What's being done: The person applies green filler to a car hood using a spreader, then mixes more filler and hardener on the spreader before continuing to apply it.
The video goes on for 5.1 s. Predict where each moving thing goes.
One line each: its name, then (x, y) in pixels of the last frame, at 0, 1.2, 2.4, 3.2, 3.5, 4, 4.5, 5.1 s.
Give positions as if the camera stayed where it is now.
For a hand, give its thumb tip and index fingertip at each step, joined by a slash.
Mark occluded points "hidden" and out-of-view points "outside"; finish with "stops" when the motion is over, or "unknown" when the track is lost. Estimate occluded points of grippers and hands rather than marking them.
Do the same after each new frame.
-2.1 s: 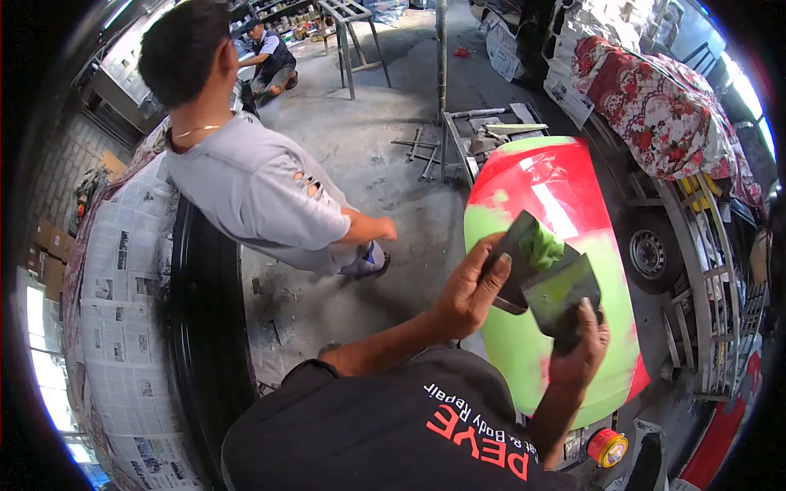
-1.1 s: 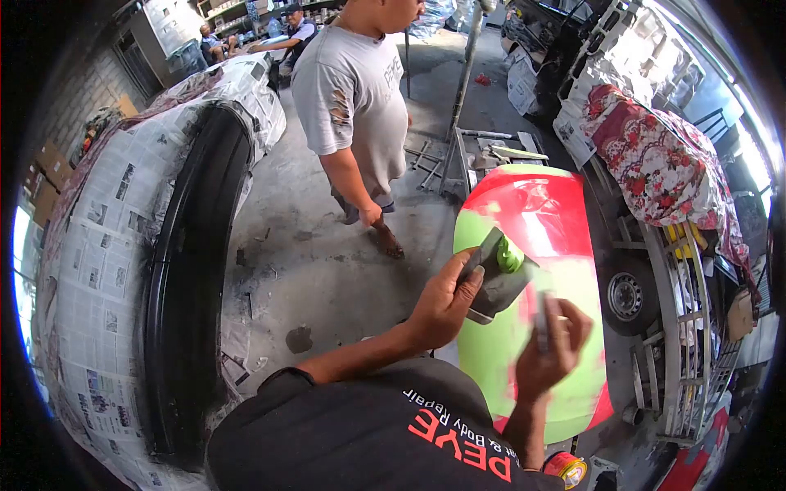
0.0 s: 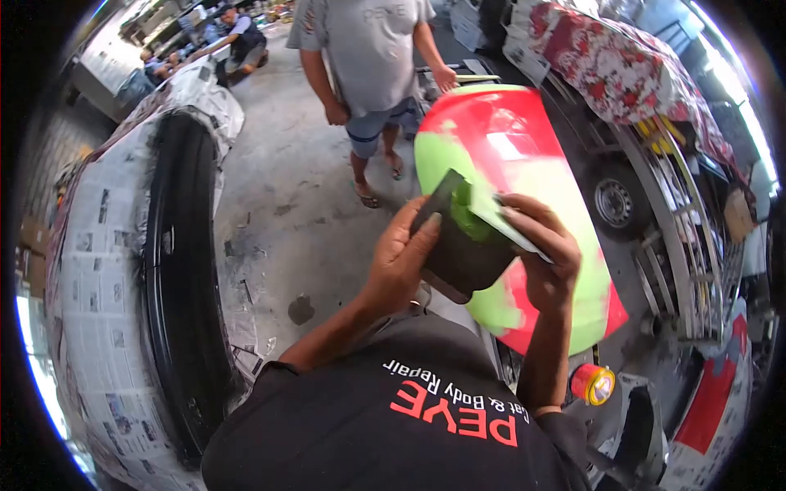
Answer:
large metal filler plate: (461, 243) (441, 242) (429, 243) (437, 189) (419, 170) (409, 152) (436, 158) hidden
small dark filler spreader: (506, 225) (474, 223) (480, 225) (478, 170) (456, 153) (445, 137) hidden hidden
left hand: (433, 218)/(446, 199) (411, 230)/(428, 207) (399, 237)/(410, 210) (374, 166)/(377, 176) (341, 173)/(347, 166) (271, 70)/(284, 61) (338, 1)/outside (304, 12)/outside
right hand: (510, 237)/(507, 208) (488, 238)/(480, 218) (490, 239)/(478, 220) (462, 202)/(480, 173) (440, 180)/(457, 157) (428, 163)/(450, 145) (435, 199)/(464, 187) (423, 169)/(445, 148)

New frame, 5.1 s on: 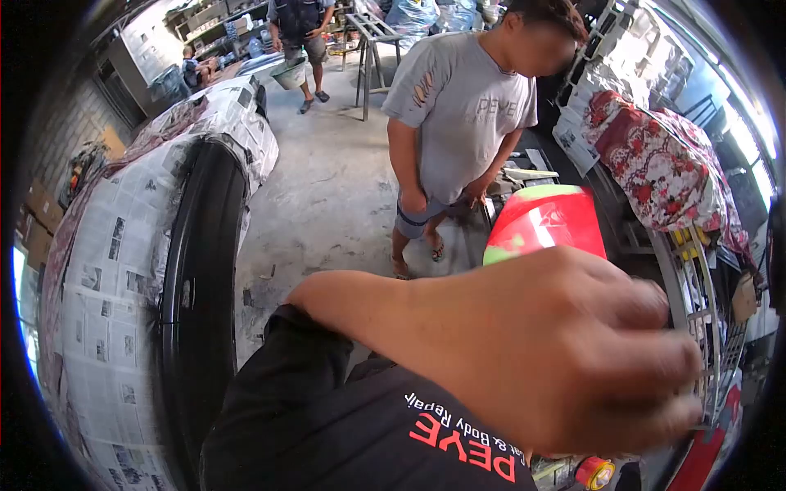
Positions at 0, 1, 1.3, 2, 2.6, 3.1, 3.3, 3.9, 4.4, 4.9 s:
large metal filler plate: hidden (511, 325) (521, 336) (549, 374) (547, 385) (554, 386) (544, 379) (486, 299) (475, 255) (493, 256)
small dark filler spreader: hidden (547, 316) (556, 330) (582, 367) (576, 394) (560, 399) (552, 404) (569, 362) (566, 328) (557, 335)
left hand: (612, 365)/(661, 358) (460, 318)/(458, 305) (455, 352)/(457, 333) (535, 376)/(537, 366) (536, 388)/(544, 369) (543, 405)/(547, 384) (531, 400)/(529, 375) (471, 299)/(471, 286) (462, 243)/(468, 243) (486, 236)/(490, 239)
right hand: (531, 352)/(551, 328) (528, 342)/(546, 318) (537, 358)/(555, 334) (565, 393)/(582, 369) (564, 424)/(578, 393) (545, 426)/(558, 396) (558, 422)/(555, 393) (589, 372)/(583, 352) (585, 340)/(581, 320) (568, 347)/(567, 327)

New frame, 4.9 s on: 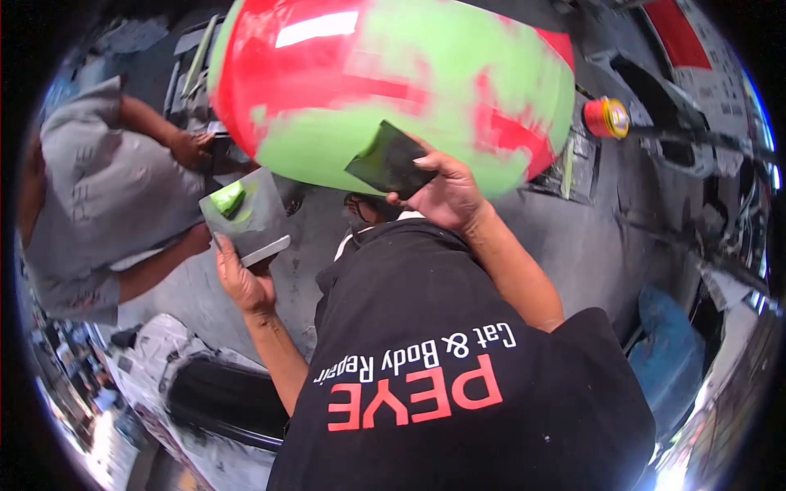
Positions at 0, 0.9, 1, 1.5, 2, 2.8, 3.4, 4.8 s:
large metal filler plate: (247, 217) (249, 257) (255, 268) (261, 293) (265, 282) (329, 286) (370, 285) (295, 293)
small dark filler spreader: (392, 161) (308, 154) (294, 157) (270, 149) (298, 154) (414, 173) (494, 184) (291, 175)
left hand: (217, 239)/(226, 214) (225, 278)/(233, 255) (233, 287)/(239, 266) (242, 313)/(247, 294) (243, 303)/(248, 284) (305, 310)/(305, 287) (346, 311)/(346, 285) (292, 318)/(287, 303)
right hand: (421, 157)/(390, 130) (314, 178)/(290, 167) (302, 178)/(279, 169) (273, 165)/(260, 160) (300, 177)/(289, 171) (424, 197)/(401, 189) (502, 203)/(479, 197) (307, 183)/(277, 186)

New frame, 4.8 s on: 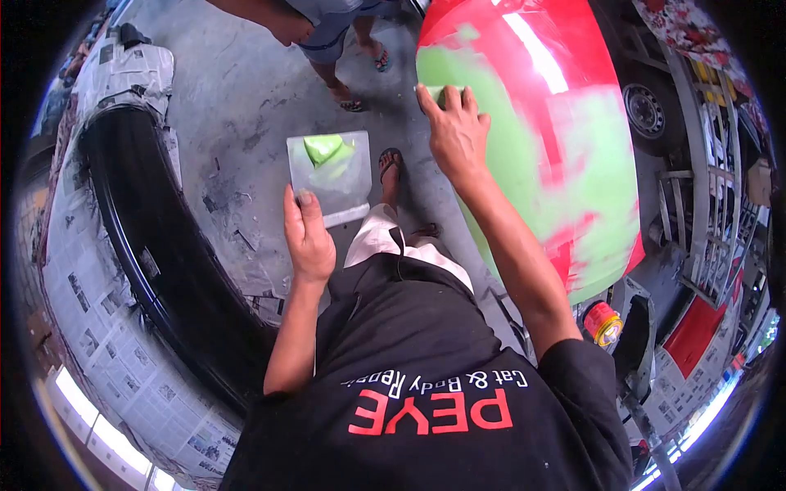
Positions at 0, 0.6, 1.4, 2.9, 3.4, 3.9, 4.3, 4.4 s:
large metal filler plate: (330, 177) (320, 178) (341, 178) (398, 268) (408, 284) (437, 289) (445, 283) (435, 266)
small dark filler spreader: (443, 99) (434, 55) (448, 110) (502, 255) (513, 283) (511, 291) (484, 286) (482, 259)
left hand: (303, 194)/(310, 174) (292, 190)/(305, 179) (315, 189)/(324, 174) (373, 280)/(379, 258) (379, 296)/(386, 273) (415, 289)/(424, 270) (426, 277)/(441, 255) (410, 261)/(426, 238)
right hand: (443, 119)/(423, 89) (424, 64)/(416, 53) (445, 124)/(428, 105) (496, 270)/(485, 253) (509, 296)/(498, 281) (511, 312)/(503, 289) (503, 310)/(477, 286) (502, 285)/(473, 255)

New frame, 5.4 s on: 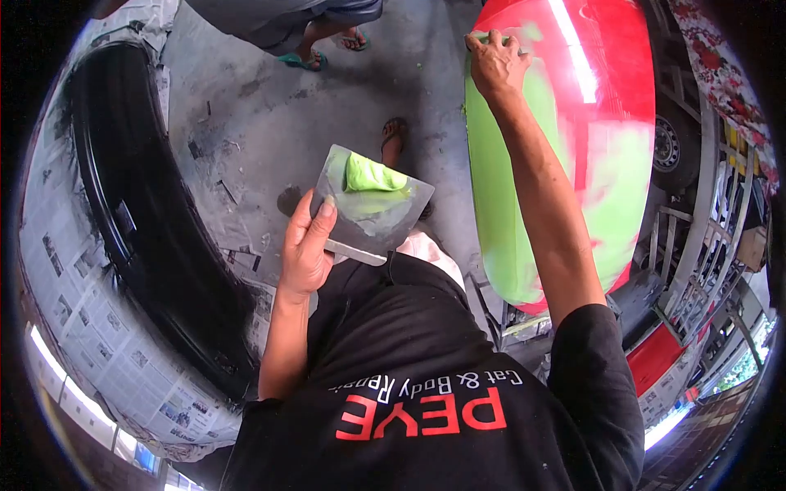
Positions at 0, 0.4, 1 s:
large metal filler plate: (370, 205) (380, 212) (396, 244)
small dark filler spreader: (491, 43) (490, 105) (491, 199)
left hand: (325, 203)/(343, 181) (336, 208)/(354, 184) (354, 243)/(369, 217)
right hand: (485, 53)/(469, 39) (481, 114)/(471, 97) (482, 215)/(473, 192)

